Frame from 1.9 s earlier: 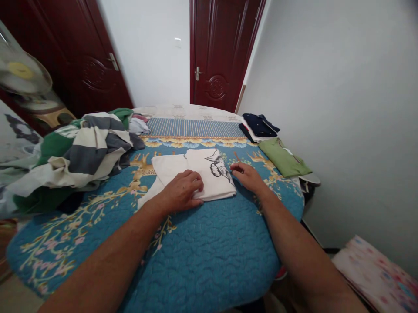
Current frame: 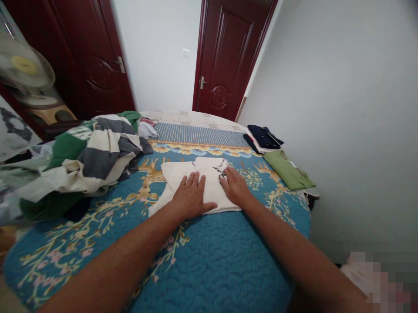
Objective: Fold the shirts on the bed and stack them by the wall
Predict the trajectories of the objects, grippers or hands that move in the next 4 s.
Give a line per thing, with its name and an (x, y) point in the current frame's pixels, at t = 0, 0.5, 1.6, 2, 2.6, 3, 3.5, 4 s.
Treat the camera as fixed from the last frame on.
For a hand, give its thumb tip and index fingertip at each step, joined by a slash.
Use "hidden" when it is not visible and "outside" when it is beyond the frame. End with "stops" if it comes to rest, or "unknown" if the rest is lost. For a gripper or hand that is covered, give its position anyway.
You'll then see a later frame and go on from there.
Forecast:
left hand: (216, 205)/(204, 178) (212, 208)/(202, 181) (207, 217)/(200, 185) (203, 220)/(198, 185) (209, 193)/(204, 175) (210, 198)/(206, 178) (205, 203)/(202, 180) (155, 167)/(156, 167)
right hand: (222, 180)/(223, 171) (231, 201)/(233, 184) (197, 173)/(195, 165) (197, 172)/(195, 164) (205, 175)/(203, 169) (221, 187)/(221, 175) (232, 185)/(234, 176) (226, 175)/(227, 179)

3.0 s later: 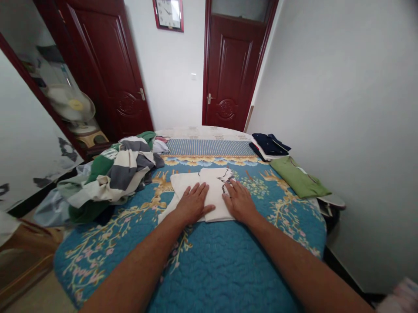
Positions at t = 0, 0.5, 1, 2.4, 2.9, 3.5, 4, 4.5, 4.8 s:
white T-shirt with black print: (205, 193) (210, 193) (206, 195) (192, 197) stops
left hand: (213, 207)/(210, 187) (209, 211)/(206, 189) (166, 178)/(167, 179) (176, 172)/(184, 180) (177, 183)/(176, 170) (188, 184)/(188, 177) stops
right hand: (225, 196)/(225, 184) (235, 193)/(238, 185) (229, 184)/(231, 188) (183, 179)/(185, 179) (189, 216)/(187, 199) (200, 184)/(199, 173) (196, 176)/(200, 172) (195, 196)/(197, 182) (196, 217)/(199, 195)

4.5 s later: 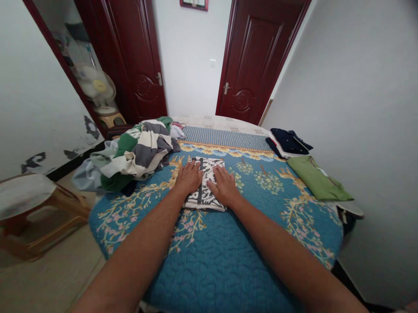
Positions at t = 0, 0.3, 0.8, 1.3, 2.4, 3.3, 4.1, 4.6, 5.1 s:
white T-shirt with black print: (205, 183) (205, 183) (205, 182) (208, 182) (205, 182) (227, 175) (227, 177) stops
left hand: (201, 171)/(200, 163) (202, 173)/(199, 164) (194, 202)/(189, 184) (205, 182)/(206, 174) (196, 167)/(200, 164) (199, 164)/(202, 161) (211, 177)/(207, 167) (215, 179)/(212, 169) (208, 177)/(205, 181)
right hand: (209, 182)/(212, 169) (209, 201)/(213, 181) (209, 203)/(214, 182) (209, 206)/(213, 184) (213, 173)/(211, 171) (230, 193)/(226, 182) (239, 189)/(246, 179) (242, 185)/(247, 177) (252, 184)/(256, 176)

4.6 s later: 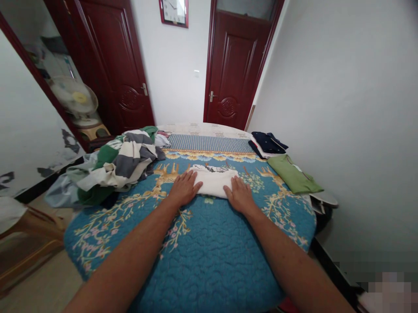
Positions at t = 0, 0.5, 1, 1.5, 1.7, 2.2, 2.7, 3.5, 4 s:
white T-shirt with black print: (212, 182) (215, 182) (212, 182) (207, 184) (207, 185) (213, 192) (231, 192) (299, 157) (291, 168)
left hand: (200, 184)/(197, 175) (192, 183)/(189, 187) (196, 177)/(192, 174) (201, 179)/(196, 167) (200, 179)/(197, 166) (209, 185)/(203, 170) (209, 181)/(208, 176) (211, 183)/(209, 180) (211, 182)/(210, 181)
right hand: (226, 188)/(231, 180) (235, 186)/(238, 179) (222, 193)/(220, 192) (222, 186)/(221, 188) (232, 177)/(229, 176) (220, 186)/(217, 186) (236, 191)/(234, 181) (304, 156)/(304, 155) (299, 167)/(303, 164)

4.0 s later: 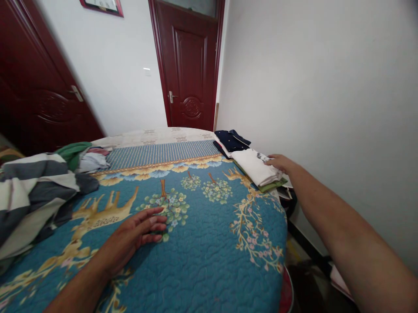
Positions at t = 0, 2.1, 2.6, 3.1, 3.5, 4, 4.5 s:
grey and white striped shirt: (33, 198) (69, 194) (127, 211) (175, 198) (170, 206) (164, 204) (156, 200)
left hand: (159, 216)/(164, 210) (91, 205)/(99, 218) (174, 254)/(168, 268) (121, 207)/(132, 202) (156, 222)/(161, 209) (153, 220)/(157, 205) (118, 206)/(124, 199)
right hand: (264, 163)/(266, 158) (169, 200)/(170, 195) (151, 213)/(153, 203) (193, 180)/(188, 178) (162, 205)/(160, 191) (153, 211)/(155, 186) (186, 184)/(188, 177)

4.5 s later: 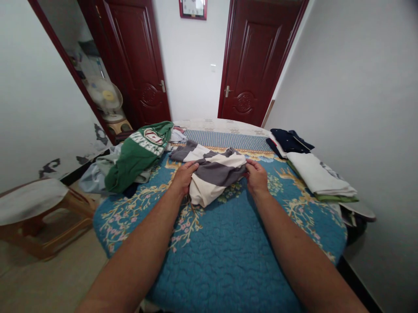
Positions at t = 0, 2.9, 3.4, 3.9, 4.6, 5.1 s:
grey and white striped shirt: (213, 172) (208, 167) (205, 167) (205, 158) (209, 160) (205, 160)
left hand: (201, 164)/(201, 162) (189, 162)/(187, 160) (179, 163)/(178, 157) (174, 162)/(173, 157) (197, 172)/(190, 165) (149, 158)/(154, 158)
right hand: (245, 164)/(246, 160) (231, 163)/(231, 158) (226, 174)/(227, 177) unknown

